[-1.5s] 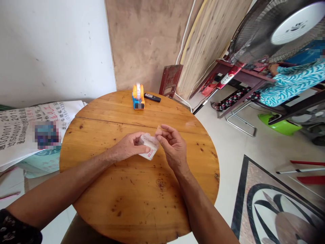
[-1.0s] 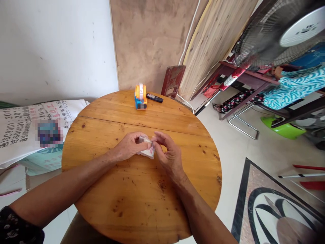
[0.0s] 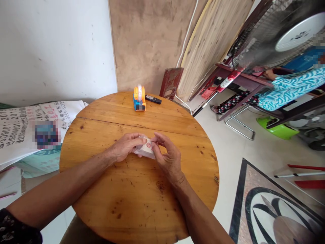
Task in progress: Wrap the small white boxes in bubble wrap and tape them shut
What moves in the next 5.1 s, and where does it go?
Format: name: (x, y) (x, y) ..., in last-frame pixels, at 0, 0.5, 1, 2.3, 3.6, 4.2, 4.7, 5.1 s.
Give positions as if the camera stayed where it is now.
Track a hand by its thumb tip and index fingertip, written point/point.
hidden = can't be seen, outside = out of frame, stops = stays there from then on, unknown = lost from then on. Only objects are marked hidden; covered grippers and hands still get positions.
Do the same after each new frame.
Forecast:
left hand: (149, 140)/(148, 142) (149, 140)/(147, 141) (146, 143)/(146, 146) stops
right hand: (154, 144)/(154, 134) (153, 143)/(148, 140) (151, 143)/(146, 143) (150, 142)/(146, 136) (148, 142)/(144, 136) (147, 144)/(143, 136) stops

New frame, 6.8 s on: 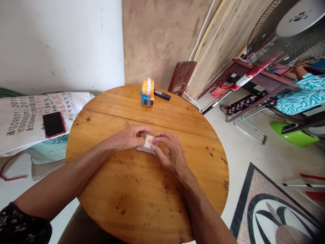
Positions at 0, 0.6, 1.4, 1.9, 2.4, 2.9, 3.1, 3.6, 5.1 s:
small white box with red print: (148, 144) (151, 144) (155, 152) (153, 153) (156, 148) (154, 159) (153, 151) stops
bubble wrap sheet: (148, 144) (151, 144) (157, 147) (157, 147) (158, 141) (157, 146) (155, 146) (156, 147) (153, 141)
left hand: (144, 143)/(152, 134) (151, 145)/(151, 130) (152, 160)/(160, 127) (150, 161)/(160, 143) (153, 157)/(159, 135) (158, 154)/(161, 135) (154, 147)/(158, 135) (151, 142)/(158, 130) (137, 125)/(139, 116)
right hand: (153, 146)/(152, 143) (159, 138)/(156, 141) (181, 129)/(177, 132) (182, 126)/(178, 130) (164, 137)/(168, 129) (169, 130)/(172, 126) (172, 130)/(176, 128) (163, 134)/(160, 137) (174, 138)/(175, 133)

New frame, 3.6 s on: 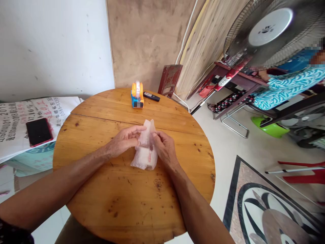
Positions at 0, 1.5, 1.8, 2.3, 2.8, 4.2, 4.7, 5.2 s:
small white box with red print: (145, 158) (145, 158) (145, 158) (145, 158) (145, 158) (143, 146) (177, 136) (179, 144)
bubble wrap sheet: (146, 146) (143, 141) (144, 143) (141, 155) (141, 154) (140, 152) (139, 150) (138, 149)
left hand: (141, 142)/(147, 130) (127, 127)/(129, 118) (138, 140)/(140, 133) (141, 160)/(143, 164) (132, 152)/(147, 139) (138, 165)/(145, 131) stops
right hand: (152, 134)/(150, 136) (164, 137)/(165, 132) (160, 139)/(158, 140) (160, 140)/(158, 140) (160, 139)/(159, 138) (145, 153)/(143, 136) (176, 142)/(176, 131) (146, 155)/(145, 139)

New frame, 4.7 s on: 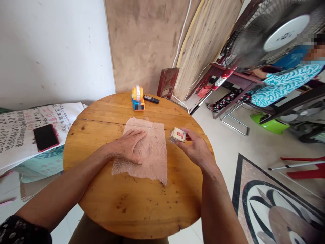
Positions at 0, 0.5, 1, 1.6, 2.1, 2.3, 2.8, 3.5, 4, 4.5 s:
small white box with red print: (178, 136) (180, 143) (180, 143) (180, 143) (180, 143) (180, 142) (143, 145) stops
bubble wrap sheet: (143, 150) (141, 150) (142, 150) (141, 147) (143, 147) (141, 149) (140, 148) (140, 149) (137, 146) (141, 150)
left hand: (141, 165)/(147, 133) (141, 163)/(145, 133) (137, 162)/(141, 133) (139, 157)/(143, 134) (137, 161)/(142, 135) (137, 162)/(143, 132) (133, 156)/(141, 130) (132, 144)/(144, 128) (140, 149)/(150, 134) (139, 149)/(149, 141)
right hand: (177, 141)/(176, 131) (149, 155)/(147, 140) (151, 157)/(150, 138) (152, 158)/(148, 144) (177, 147)/(178, 133) (182, 144)/(181, 135) (147, 151)/(145, 138) (148, 151)/(145, 136) (149, 155)/(149, 140) (155, 148)/(154, 140)

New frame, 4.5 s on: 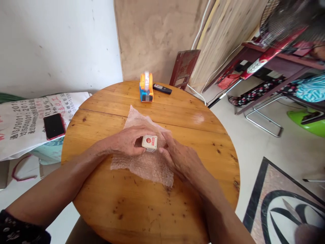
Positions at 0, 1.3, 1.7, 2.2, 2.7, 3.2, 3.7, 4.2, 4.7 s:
left hand: (143, 148)/(156, 139) (147, 150)/(155, 138) (147, 150)/(155, 137) (146, 150)/(154, 136) (147, 149)/(156, 137) (147, 147)/(156, 136) (147, 146)/(156, 135) (147, 147)/(155, 132) (132, 176)/(143, 169)
right hand: (162, 148)/(161, 137) (173, 137)/(172, 130) (170, 137)/(165, 128) (168, 134)/(165, 125) (168, 134)/(161, 130) (165, 132)/(160, 131) stops

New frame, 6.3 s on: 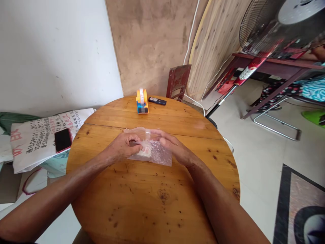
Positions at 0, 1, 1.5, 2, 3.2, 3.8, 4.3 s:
bubble wrap sheet: (149, 147) (147, 145) (144, 146) (143, 148) (147, 149) stops
left hand: (141, 147)/(140, 148) (142, 149)/(140, 148) (142, 148)/(138, 149) (141, 152)/(138, 152) (141, 153)/(143, 148) (141, 155)/(142, 152) (136, 164)/(136, 163)
right hand: (157, 140)/(148, 131) (155, 143)/(151, 141) (147, 159)/(141, 146) (148, 160)/(139, 150) (149, 153)/(156, 154) (155, 140)/(153, 142) (148, 166)/(143, 153)

